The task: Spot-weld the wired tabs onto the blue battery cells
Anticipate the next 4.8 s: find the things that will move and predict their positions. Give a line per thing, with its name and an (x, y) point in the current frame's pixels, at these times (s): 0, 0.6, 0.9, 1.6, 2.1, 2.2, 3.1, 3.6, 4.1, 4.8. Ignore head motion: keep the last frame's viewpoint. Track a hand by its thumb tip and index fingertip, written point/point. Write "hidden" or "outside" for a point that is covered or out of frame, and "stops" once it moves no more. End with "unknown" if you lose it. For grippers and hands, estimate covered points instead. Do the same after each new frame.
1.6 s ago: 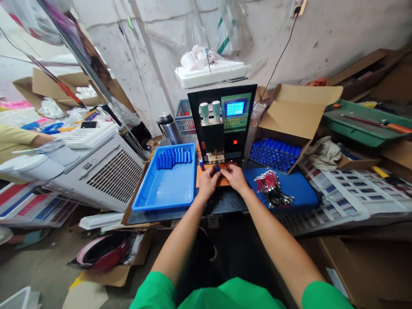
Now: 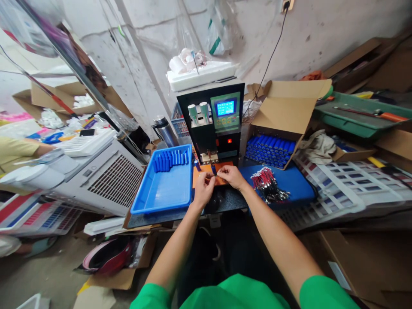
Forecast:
blue battery cell: (214, 170) (214, 175) (210, 170) (211, 169) (211, 169) (211, 169) (212, 170) (212, 169) (211, 174) (249, 135)
tab with red and black wires: (216, 175) (219, 169) (219, 168) (217, 167) (215, 165) (215, 165) (215, 164) (215, 164) (214, 172) hidden
left hand: (214, 177)/(214, 177) (216, 179)/(217, 170) (216, 170)/(214, 173) (216, 171)/(216, 168) (216, 172)/(215, 168) (215, 172)/(215, 168) (215, 172)/(215, 168) (215, 172)/(215, 168) (215, 175)/(216, 172) (252, 135)/(252, 129)
right hand: (217, 173)/(219, 175) (222, 165)/(225, 170) (222, 165)/(225, 170) (218, 163)/(222, 168) (215, 163)/(216, 167) (214, 163)/(216, 167) (213, 163)/(216, 167) (213, 163)/(216, 167) (223, 180)/(224, 182) (232, 232)/(230, 235)

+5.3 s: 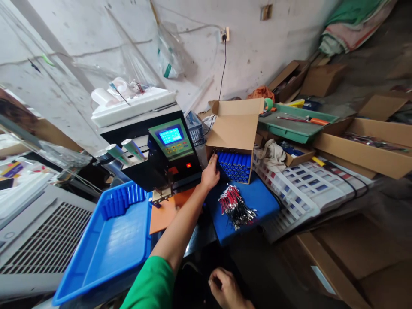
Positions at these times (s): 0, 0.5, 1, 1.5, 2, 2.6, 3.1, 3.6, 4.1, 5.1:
blue battery cell: (155, 203) (155, 203) (155, 203) (155, 203) (155, 203) (155, 203) (155, 203) (155, 203) (166, 209) (170, 210)
tab with red and black wires: hidden hidden hidden (227, 183) (224, 177) (187, 215) (177, 221) (173, 230) (186, 216) (173, 203)
left hand: (216, 171)/(218, 154) (202, 198)/(205, 185) (155, 231)/(158, 224) (156, 233)/(161, 226) (157, 232)/(162, 226) (190, 236)/(190, 228) (176, 231)/(180, 228) (172, 229)/(175, 228) (171, 209)/(173, 208) (176, 211)/(178, 204)
right hand: (211, 281)/(210, 284) (213, 281)/(212, 287) (235, 186)/(234, 189) (228, 181)/(228, 184) (222, 173)/(225, 175) (185, 203)/(188, 205) (175, 212)/(178, 213) (173, 230)/(178, 230) (186, 214)/(189, 214) (173, 202)/(175, 205)

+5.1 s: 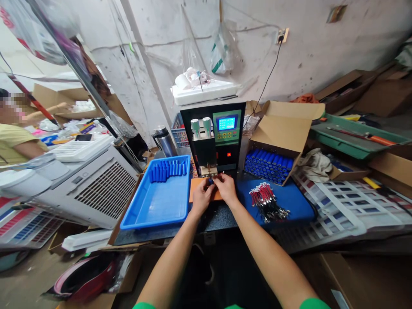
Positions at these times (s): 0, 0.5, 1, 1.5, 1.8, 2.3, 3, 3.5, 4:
blue battery cell: (209, 182) (208, 181) (209, 182) (211, 183) (213, 183) (215, 184) (216, 182) (217, 187) (213, 182)
tab with red and black wires: (212, 177) (212, 176) (214, 178) (219, 177) (220, 177) (219, 180) (217, 186) (221, 182) (220, 182)
left hand: (214, 184)/(214, 179) (214, 184)/(215, 179) (215, 185)/(214, 179) (216, 185)/(216, 182) (212, 184)/(211, 178) (211, 192)/(212, 193) (216, 188)/(216, 190) (217, 194)/(218, 182) (217, 183)/(215, 183)
right hand: (213, 176)/(213, 179) (213, 177)/(213, 180) (215, 178)/(214, 179) (219, 180)/(221, 186) (221, 180)/(223, 187) (221, 180)/(223, 187) (218, 185)/(219, 188) (224, 180)/(224, 184) (223, 179)/(223, 183)

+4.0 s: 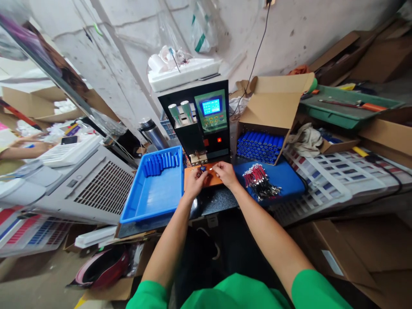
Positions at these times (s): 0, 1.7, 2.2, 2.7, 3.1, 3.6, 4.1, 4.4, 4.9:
blue battery cell: (202, 170) (203, 171) (202, 171) (203, 174) (233, 142) (241, 130) hidden hidden hidden
left hand: (208, 171)/(206, 171) (205, 174)/(206, 172) (205, 173)/(206, 171) (209, 175)/(207, 173) (233, 145)/(232, 139) (238, 136)/(243, 128) (240, 144)/(241, 127) (229, 163)/(230, 151) (185, 183)/(186, 177)
right hand: (213, 166)/(214, 170) (204, 165)/(207, 170) unknown

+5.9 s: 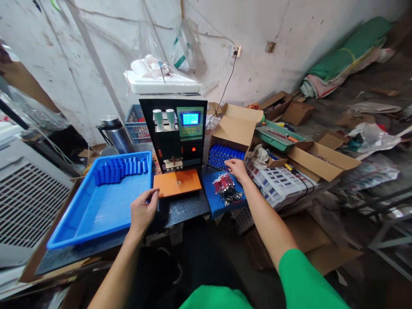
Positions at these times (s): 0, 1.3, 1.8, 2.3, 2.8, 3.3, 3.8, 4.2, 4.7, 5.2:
blue battery cell: hidden hidden hidden (111, 183) (110, 186) (135, 196) (161, 202) (162, 202) (171, 183) (175, 182)
tab with red and black wires: (225, 163) (172, 200) (177, 191) (177, 196) (177, 199) (177, 201) (178, 201) (179, 201) (183, 185) (183, 177)
left hand: (158, 192)/(160, 189) (175, 200)/(175, 207) (146, 195)/(148, 194) (117, 191)/(118, 180) (122, 195)/(117, 185) (142, 198)/(140, 192) (167, 202)/(167, 199) (167, 202)/(167, 198) (178, 185)/(178, 184) (179, 183)/(180, 180)
right hand: (223, 161)/(226, 165) (171, 198)/(173, 198) (175, 190)/(179, 193) (175, 194)/(179, 195) (175, 197)/(180, 197) (176, 198)/(180, 198) (176, 199)/(180, 198) (175, 197)/(180, 197) (182, 179)/(184, 183) (184, 175)/(185, 178)

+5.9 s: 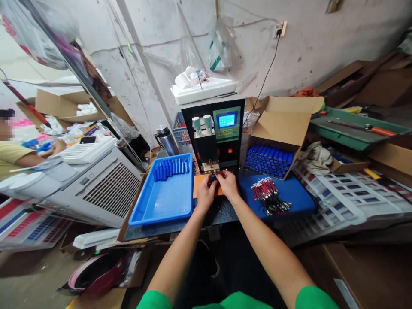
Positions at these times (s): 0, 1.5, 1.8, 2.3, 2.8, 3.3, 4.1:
tab with red and black wires: (216, 173) (217, 177) (221, 175) (219, 180) (217, 186) (223, 180) (222, 177)
left hand: (216, 181)/(215, 175) (215, 179)/(215, 178) (208, 183)/(209, 179) (213, 188)/(214, 191) (214, 187)/(215, 188) (216, 190)/(219, 178) (219, 180)/(218, 180)
right hand: (216, 172)/(216, 175) (217, 178)/(219, 181) (219, 176)/(222, 181) (219, 178)/(221, 182) (216, 185)/(217, 186) (225, 176)/(225, 179) (224, 174)/(225, 177)

